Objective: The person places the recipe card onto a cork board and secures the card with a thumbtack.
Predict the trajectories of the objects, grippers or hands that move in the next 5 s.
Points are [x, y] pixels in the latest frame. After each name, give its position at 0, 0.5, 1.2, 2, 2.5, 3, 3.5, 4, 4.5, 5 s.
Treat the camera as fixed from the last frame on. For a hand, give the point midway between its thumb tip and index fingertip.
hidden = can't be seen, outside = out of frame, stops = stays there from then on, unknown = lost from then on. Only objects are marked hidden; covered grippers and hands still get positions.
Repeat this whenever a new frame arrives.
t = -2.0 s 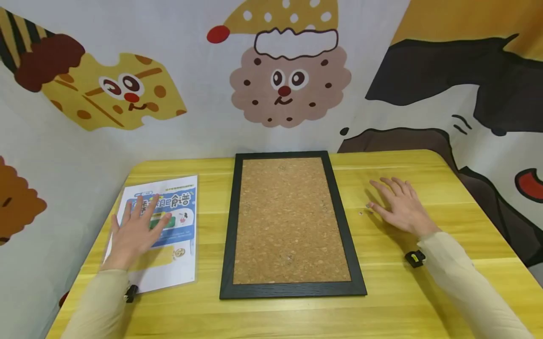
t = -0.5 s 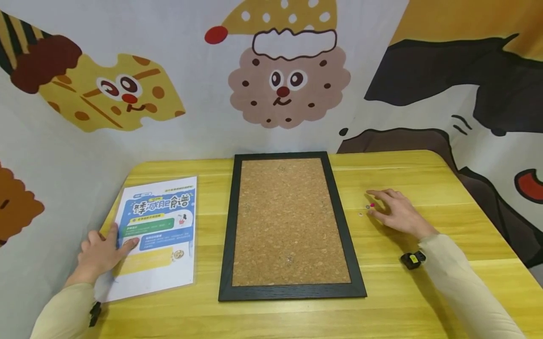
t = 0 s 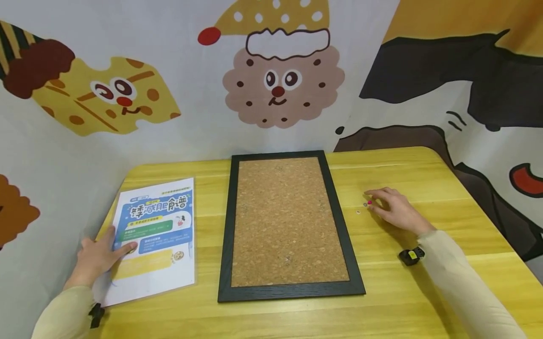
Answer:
laminated recipe card: [153, 235] [154, 237] [160, 236] [162, 234] [162, 227] [161, 225] [161, 218] [162, 214] [166, 209] [186, 207]
pink-red thumbtack: [370, 202] [370, 202] [370, 201] [366, 195] [354, 195] [349, 191] [340, 186] [332, 180] [327, 178] [328, 177]
left hand: [122, 234] [121, 236] [123, 239] [121, 228] [118, 219] [118, 213] [121, 201] [120, 195] [119, 187] [145, 186]
right hand: [370, 201] [371, 204] [371, 203] [366, 199] [356, 196] [349, 193] [341, 187] [332, 181] [328, 178] [328, 177]

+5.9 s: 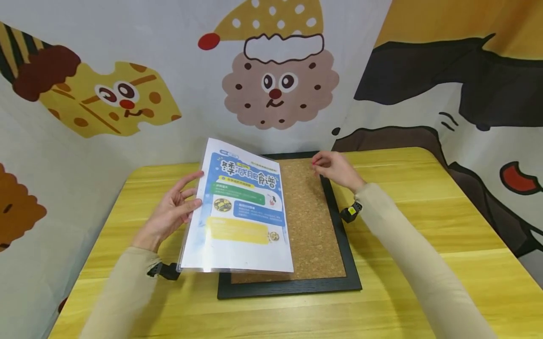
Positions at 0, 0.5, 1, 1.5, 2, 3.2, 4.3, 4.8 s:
laminated recipe card: [241, 207] [265, 207] [277, 208] [282, 213] stops
pink-red thumbtack: [315, 164] [305, 156] [300, 156] [297, 161] [293, 168] [277, 170] [274, 166] [274, 166]
left hand: [202, 187] [228, 185] [243, 192] [248, 204] [251, 206] [249, 201] unknown
right hand: [313, 166] [305, 158] [300, 158] [297, 164] [292, 172] [276, 176] [272, 170] [273, 169]

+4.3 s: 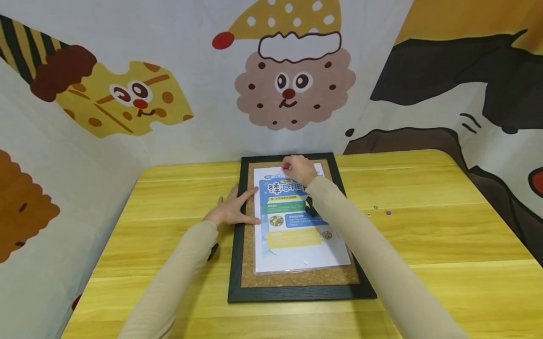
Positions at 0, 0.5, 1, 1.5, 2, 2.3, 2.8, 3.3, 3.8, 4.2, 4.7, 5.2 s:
right hand: [283, 171] [284, 170] [286, 168] [286, 167] [286, 168] [286, 169] [286, 170] [286, 170] [287, 168] [293, 169] [301, 173] [306, 177]

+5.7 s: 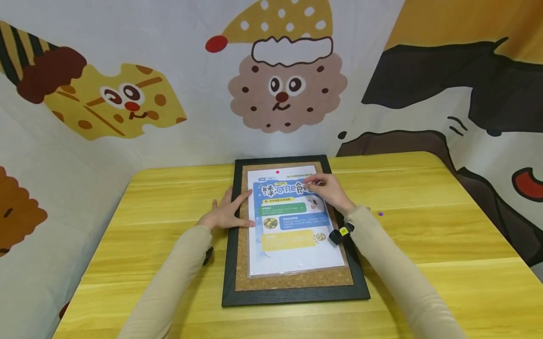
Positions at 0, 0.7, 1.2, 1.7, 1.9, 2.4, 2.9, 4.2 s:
right hand: [306, 184] [319, 189] [330, 190] [344, 194] [352, 196] [368, 200] [378, 205] [383, 212]

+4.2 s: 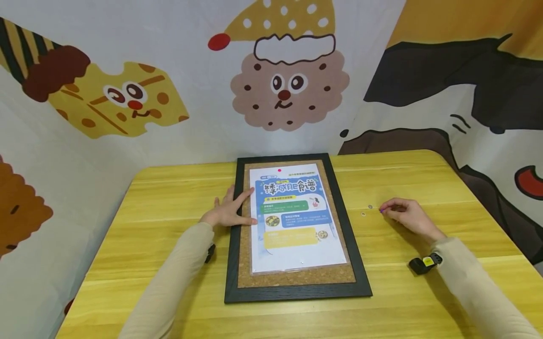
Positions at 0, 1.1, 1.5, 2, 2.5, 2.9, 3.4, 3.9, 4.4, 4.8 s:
purple thumbtack: [383, 211] [376, 203] [366, 200] [354, 201] [343, 200] [331, 198] [326, 199] stops
right hand: [385, 210] [378, 200] [368, 199] [354, 200] [343, 199] [332, 197] [327, 199] stops

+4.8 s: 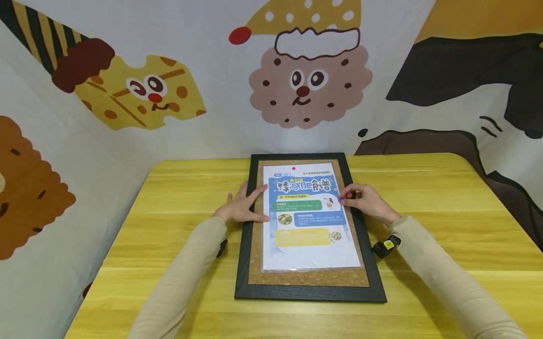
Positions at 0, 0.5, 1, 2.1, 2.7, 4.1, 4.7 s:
right hand: [343, 200] [343, 200] [344, 200] [342, 201] [346, 205] [383, 201] [390, 207]

